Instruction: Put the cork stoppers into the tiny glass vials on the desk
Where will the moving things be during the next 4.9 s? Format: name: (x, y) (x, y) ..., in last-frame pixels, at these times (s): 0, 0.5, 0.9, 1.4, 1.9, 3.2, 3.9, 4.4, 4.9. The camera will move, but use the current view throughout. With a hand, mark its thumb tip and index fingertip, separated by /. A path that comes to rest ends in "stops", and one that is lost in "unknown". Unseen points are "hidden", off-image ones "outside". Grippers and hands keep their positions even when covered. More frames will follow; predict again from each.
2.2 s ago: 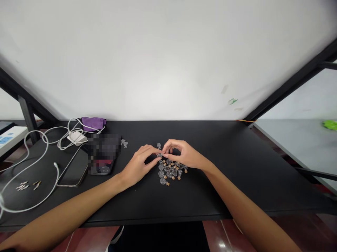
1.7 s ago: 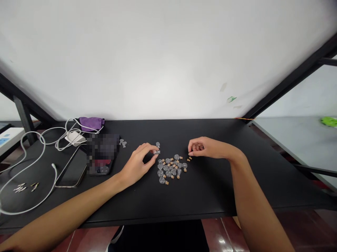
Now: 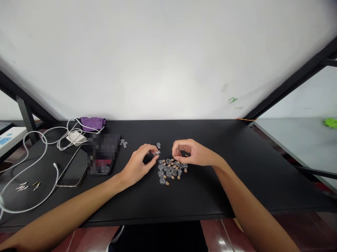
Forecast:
tiny glass vial: (157, 153) (159, 153) (159, 154) (159, 154) (159, 154) (153, 159) (155, 163) stops
small cork stopper: (174, 156) (163, 152) (162, 152) (162, 153) (161, 153) (157, 159) (153, 168) stops
left hand: (156, 156)/(158, 154) (158, 158)/(159, 154) (159, 158)/(159, 155) (159, 160)/(159, 157) (159, 159)/(159, 157) (154, 159)/(157, 159) (153, 158)/(159, 157) (159, 147)/(164, 145) (161, 147)/(163, 144)
right hand: (176, 160)/(176, 158) (165, 156)/(164, 151) (164, 154)/(161, 152) (164, 155)/(162, 152) (163, 153)/(161, 153) (171, 141)/(169, 145) (175, 138)/(172, 141) (181, 141)/(180, 144) (184, 153)/(184, 153)

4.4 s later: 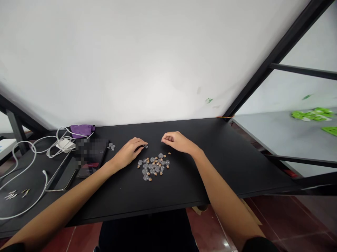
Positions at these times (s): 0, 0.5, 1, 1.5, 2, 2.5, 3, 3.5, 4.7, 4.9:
tiny glass vial: (146, 146) (146, 146) (146, 147) (146, 149) (145, 150) (148, 149) (149, 156) (148, 156) hidden hidden
small cork stopper: (170, 153) (166, 150) (149, 146) (148, 148) (148, 149) (151, 148) (152, 156) (152, 156) hidden hidden
left hand: (144, 147)/(149, 145) (146, 148)/(148, 145) (146, 151)/(148, 148) (147, 151)/(149, 149) (147, 150)/(149, 151) (149, 152)/(151, 150) (150, 156)/(152, 155) (146, 146)/(147, 151) (154, 185)/(156, 146) (153, 185)/(156, 146)
right hand: (163, 141)/(164, 144) (165, 151)/(166, 151) (150, 149)/(151, 146) (150, 150)/(150, 150) (149, 149)/(150, 150) (152, 142)/(151, 144) (154, 140)/(153, 143) (155, 139)/(155, 141) (155, 177)/(154, 146) (155, 179)/(153, 147)

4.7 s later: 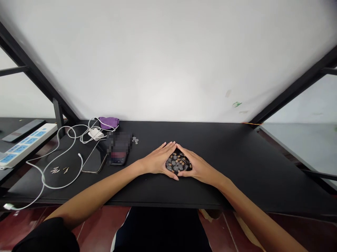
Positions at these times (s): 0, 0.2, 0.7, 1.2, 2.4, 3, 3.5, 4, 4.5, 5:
pile of tiny corked glass vials: (178, 162) (178, 162) (173, 158) (174, 159) (175, 157) (174, 158) stops
left hand: (179, 181)/(179, 144) (177, 181)/(180, 145) (174, 174)/(177, 141) (177, 177)/(177, 139) (177, 175)/(179, 139) (176, 176)/(178, 139) (166, 138)/(172, 140) (163, 138)/(169, 137) stops
right hand: (178, 174)/(178, 144) (178, 176)/(178, 144) (173, 170)/(172, 140) (177, 140)/(176, 131) (190, 143)/(187, 137) (189, 142)/(187, 139) (186, 125)/(183, 128) (180, 128)/(177, 132) (178, 130)/(175, 135) (178, 131)/(175, 135)

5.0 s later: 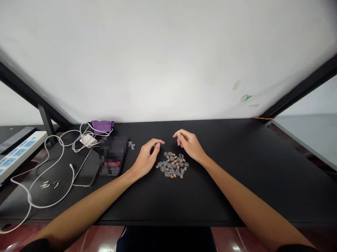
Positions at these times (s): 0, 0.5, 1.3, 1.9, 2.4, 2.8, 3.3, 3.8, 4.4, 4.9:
pile of tiny corked glass vials: (173, 166) (173, 166) (173, 166) (176, 168) (171, 164) (169, 164) (165, 162) (161, 162) stops
tiny round glass vial: hidden hidden hidden hidden hidden hidden (176, 156) (177, 154) (171, 159) (171, 162)
small cork stopper: hidden hidden hidden hidden hidden hidden hidden (181, 156) (174, 157) (174, 158)
left hand: (160, 144)/(166, 144) (163, 145)/(163, 155) (172, 164)/(174, 151) (179, 190)/(179, 152) (175, 177)/(177, 150) (176, 174)/(175, 150) (175, 171)/(178, 168) (175, 169)/(178, 162) (172, 162)/(173, 159) (175, 164)/(173, 161)
right hand: (177, 134)/(174, 139) (178, 133)/(175, 138) (177, 134)/(175, 139) (187, 175)/(179, 158) (175, 169)/(174, 156) (171, 166)/(174, 157) (178, 159)/(180, 155) (183, 159)/(182, 157) (172, 158)/(174, 157) (173, 156)/(179, 161)

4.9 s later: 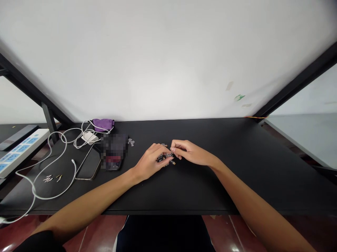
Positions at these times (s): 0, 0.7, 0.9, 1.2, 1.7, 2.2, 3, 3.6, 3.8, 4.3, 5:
tiny round glass vial: (169, 154) (173, 158) (182, 164) (184, 166) stops
small cork stopper: (172, 151) (182, 146) (187, 150) (192, 154) (199, 160) stops
tiny glass vial: hidden hidden hidden hidden hidden (171, 160) (177, 161) (185, 172) stops
small cork stopper: hidden hidden hidden hidden hidden (175, 163) (187, 147) (196, 155) stops
left hand: (172, 158)/(171, 155) (175, 162)/(175, 156) (181, 168)/(184, 162) (185, 168)/(184, 164) (182, 169)/(184, 160) (173, 163)/(175, 161) (179, 164)/(178, 161) (186, 174)/(184, 172) (186, 174)/(184, 170) (171, 160)/(172, 155) (174, 157)/(177, 154)
right hand: (171, 149)/(176, 154) (182, 146)/(183, 147) (186, 152)/(189, 152) (193, 157)/(194, 155) (200, 163)/(197, 159) (187, 154)/(189, 154) (185, 148)/(189, 149) (195, 157)/(198, 156) (194, 154)/(197, 154) (186, 148)/(189, 150) (176, 149)/(178, 157)

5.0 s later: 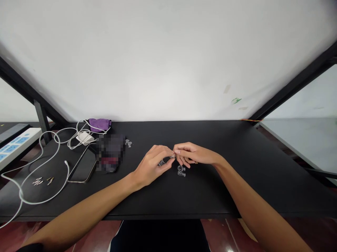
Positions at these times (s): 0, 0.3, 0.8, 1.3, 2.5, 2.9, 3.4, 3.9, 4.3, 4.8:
tiny glass vial: (172, 156) (171, 155) (177, 166) (181, 177) stops
small cork stopper: (175, 154) (174, 153) (183, 147) (190, 150) (194, 158) stops
tiny glass vial: hidden hidden hidden hidden hidden hidden (172, 157) (173, 158) (179, 161) (181, 164)
small cork stopper: hidden hidden hidden hidden hidden hidden (176, 156) (182, 151) (195, 150) (195, 154)
left hand: (172, 160)/(175, 156) (171, 160)/(174, 159) (176, 169)/(179, 166) (182, 182)/(185, 181) (168, 160)/(167, 156) (171, 161)/(169, 158) (171, 158)/(174, 159) (174, 160)/(174, 160) (178, 164)/(179, 162) (177, 164)/(184, 161)
right hand: (174, 151)/(176, 159) (174, 152)/(177, 159) (183, 147)/(185, 150) (189, 151)/(192, 152) (185, 147)/(188, 149) (184, 147)/(188, 149) (177, 156)/(178, 159) (182, 152)/(184, 152) (194, 153)/(198, 153) (194, 153)/(196, 154)

